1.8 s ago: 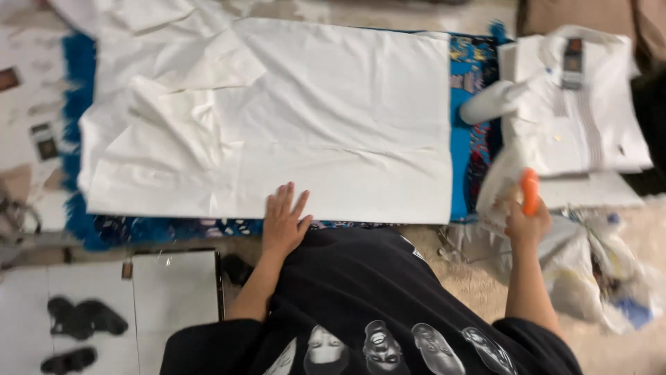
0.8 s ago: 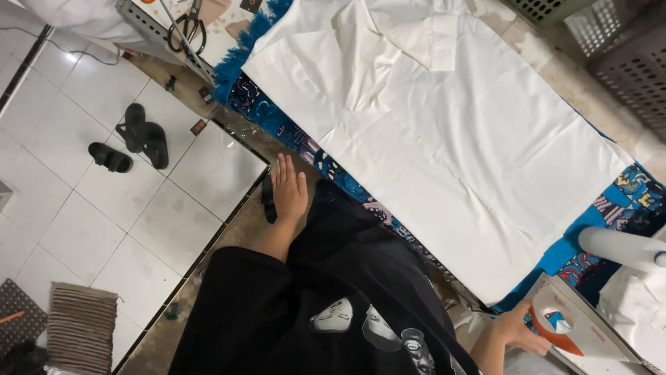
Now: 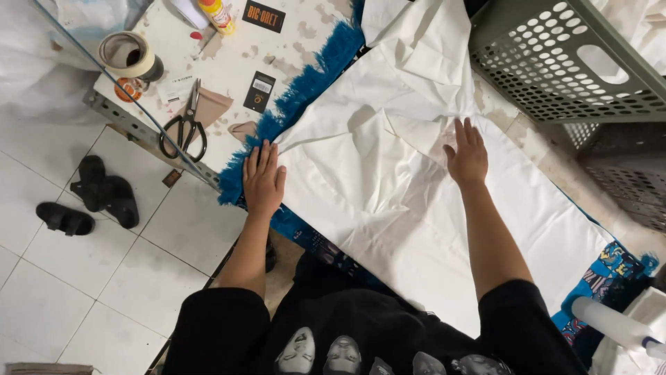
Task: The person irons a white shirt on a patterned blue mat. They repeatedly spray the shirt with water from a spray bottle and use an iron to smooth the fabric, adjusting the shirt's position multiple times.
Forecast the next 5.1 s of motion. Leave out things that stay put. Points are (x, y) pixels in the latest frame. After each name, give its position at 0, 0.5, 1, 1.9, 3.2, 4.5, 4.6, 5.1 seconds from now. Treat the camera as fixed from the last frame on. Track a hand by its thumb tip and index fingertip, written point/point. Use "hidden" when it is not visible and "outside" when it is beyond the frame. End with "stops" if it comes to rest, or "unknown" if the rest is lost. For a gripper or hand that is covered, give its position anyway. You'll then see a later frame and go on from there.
plain white long-sleeved shirt: (432, 193) (429, 181) (430, 197) (428, 202) (431, 204) (430, 198) (427, 198) (430, 209)
left hand: (284, 167)/(275, 145) (284, 164)/(273, 142) (285, 162)/(273, 140) (286, 160)/(275, 138) (320, 189)/(315, 161) (259, 181)/(264, 173) (252, 186)/(254, 179) (253, 189)/(245, 187)
right hand: (446, 146)/(458, 121) (517, 192)/(510, 196) (515, 290)/(504, 274) (442, 331)/(470, 305) (463, 298)/(486, 291) (496, 358)/(504, 361) (498, 355)/(508, 357) (502, 366)/outside

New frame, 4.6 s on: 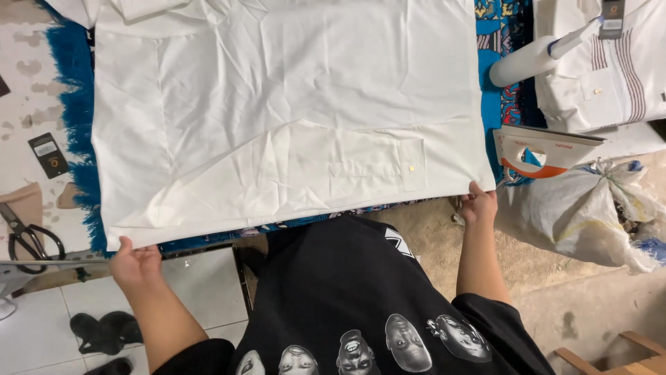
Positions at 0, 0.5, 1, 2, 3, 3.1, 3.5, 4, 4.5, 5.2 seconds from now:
plain white long-sleeved shirt: (289, 112) (306, 119) (299, 116) (299, 116) (319, 90) (327, 84) (314, 90) (303, 92) (296, 98) (300, 116)
left hand: (123, 237)/(124, 230) (138, 237)/(136, 241) (239, 215)/(223, 194) (403, 62)/(402, 51) outside outside outside outside (474, 0)/outside (395, 88)/(396, 75)
right hand: (471, 184)/(481, 178) (483, 189)/(496, 194) (430, 188)/(447, 173) (447, 198)/(443, 195) (491, 75)/(494, 63) (488, 60)/(524, 29) (468, 70)/(475, 60) (480, 79)/(492, 84) (455, 115)/(473, 103) (495, 84)/(530, 71)

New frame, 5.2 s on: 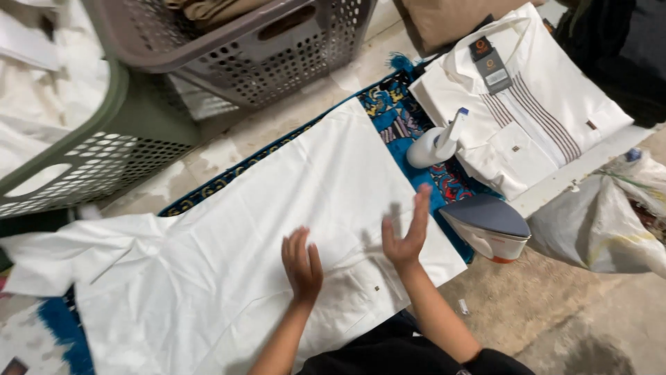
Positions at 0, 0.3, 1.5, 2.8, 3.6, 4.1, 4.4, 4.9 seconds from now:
plain white long-sleeved shirt: (255, 262) (255, 262) (255, 262) (257, 258) (237, 292) stops
white spray bottle with blue nozzle: (435, 146) (428, 141) (290, 320) outside outside outside outside outside
left hand: (311, 247)/(308, 234) (272, 369)/(268, 351) (157, 333)/(144, 316) (101, 314)/(97, 315) outside outside outside outside
right hand: (392, 219)/(418, 198) (424, 130)/(442, 127) (278, 328)/(274, 300) (278, 370)/(287, 341) (311, 349)/(316, 344) outside outside outside

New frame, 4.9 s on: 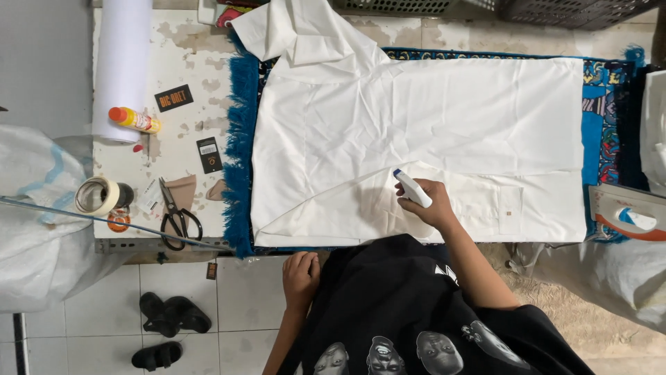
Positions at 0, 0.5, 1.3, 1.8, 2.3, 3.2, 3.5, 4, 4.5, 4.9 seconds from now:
white iron with orange handle: (630, 214) (630, 214) (630, 214) (630, 214) (630, 214) (609, 170) (514, 152) (546, 79) (552, 133) (534, 97)
white spray bottle with blue nozzle: (415, 201) (578, 193) (648, 231) outside outside outside outside hidden hidden hidden
left hand: (314, 259)/(317, 256) (362, 254)/(361, 249) (412, 256)/(409, 253) (416, 255)/(409, 255) (419, 259)/(414, 256) (421, 255)/(418, 250) (427, 247)/(423, 242) (427, 265)/(425, 261) (430, 274)/(427, 267) (398, 306)/(394, 308)
right hand: (399, 202)/(397, 192) (542, 185)/(546, 183) (603, 235)/(595, 210) outside outside (624, 181)/(641, 174) (537, 147)/(540, 142) (552, 76)/(570, 67) (584, 121)/(581, 125) (542, 93)/(549, 90)

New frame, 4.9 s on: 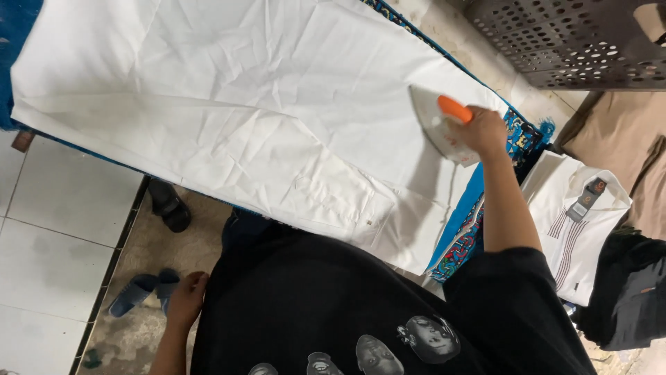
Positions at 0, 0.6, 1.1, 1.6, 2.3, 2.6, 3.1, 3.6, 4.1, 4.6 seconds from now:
white iron with orange handle: (444, 123) (424, 73) (370, 127) (357, 122) (307, 95) (305, 22) (264, 43) (221, 41) (304, 94) (257, 80)
left hand: (206, 274)/(206, 274) (209, 276)/(207, 272) (211, 305)/(199, 299) (213, 290)/(211, 283) (63, 179)/(66, 172) (69, 68)/(63, 45) (38, 37)/(30, 26) (50, 42)/(46, 34) (41, 33)/(38, 28) (34, 28)/(34, 25)
right hand: (450, 121)/(458, 122) (430, 66)/(438, 68) (383, 129)/(384, 121) (360, 128)/(364, 113) (301, 96)/(309, 78) (288, 10)/(306, 2) (248, 30)/(258, 14) (202, 35)/(211, 13) (298, 90)/(305, 88) (257, 75)/(260, 66)

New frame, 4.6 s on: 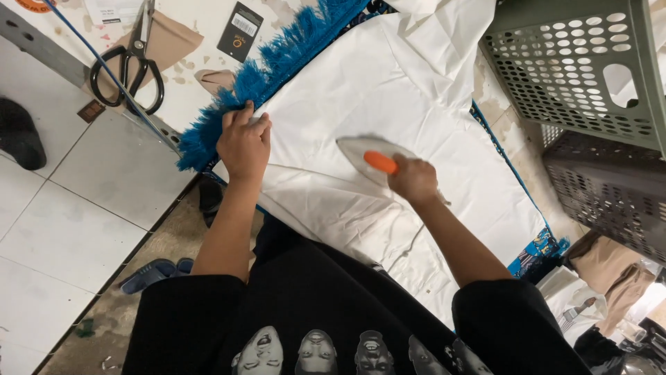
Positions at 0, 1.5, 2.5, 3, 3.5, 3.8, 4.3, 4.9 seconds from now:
white iron with orange handle: (375, 160) (472, 148) (470, 244) (373, 122) (420, 199) (469, 248) (368, 139) (455, 225)
left hand: (267, 119)/(267, 115) (265, 119)/(254, 106) (280, 130)/(242, 102) (284, 133)/(242, 102) (285, 131)/(249, 102) (283, 131)/(257, 104) (276, 130)/(250, 100) (276, 126)/(262, 111)
right hand: (395, 174)/(396, 165) (477, 152)/(483, 146) (471, 255)/(474, 250) (383, 124)/(387, 125) (434, 210)/(435, 211) (478, 262)/(483, 266) (369, 139)/(380, 151) (466, 240)/(472, 242)

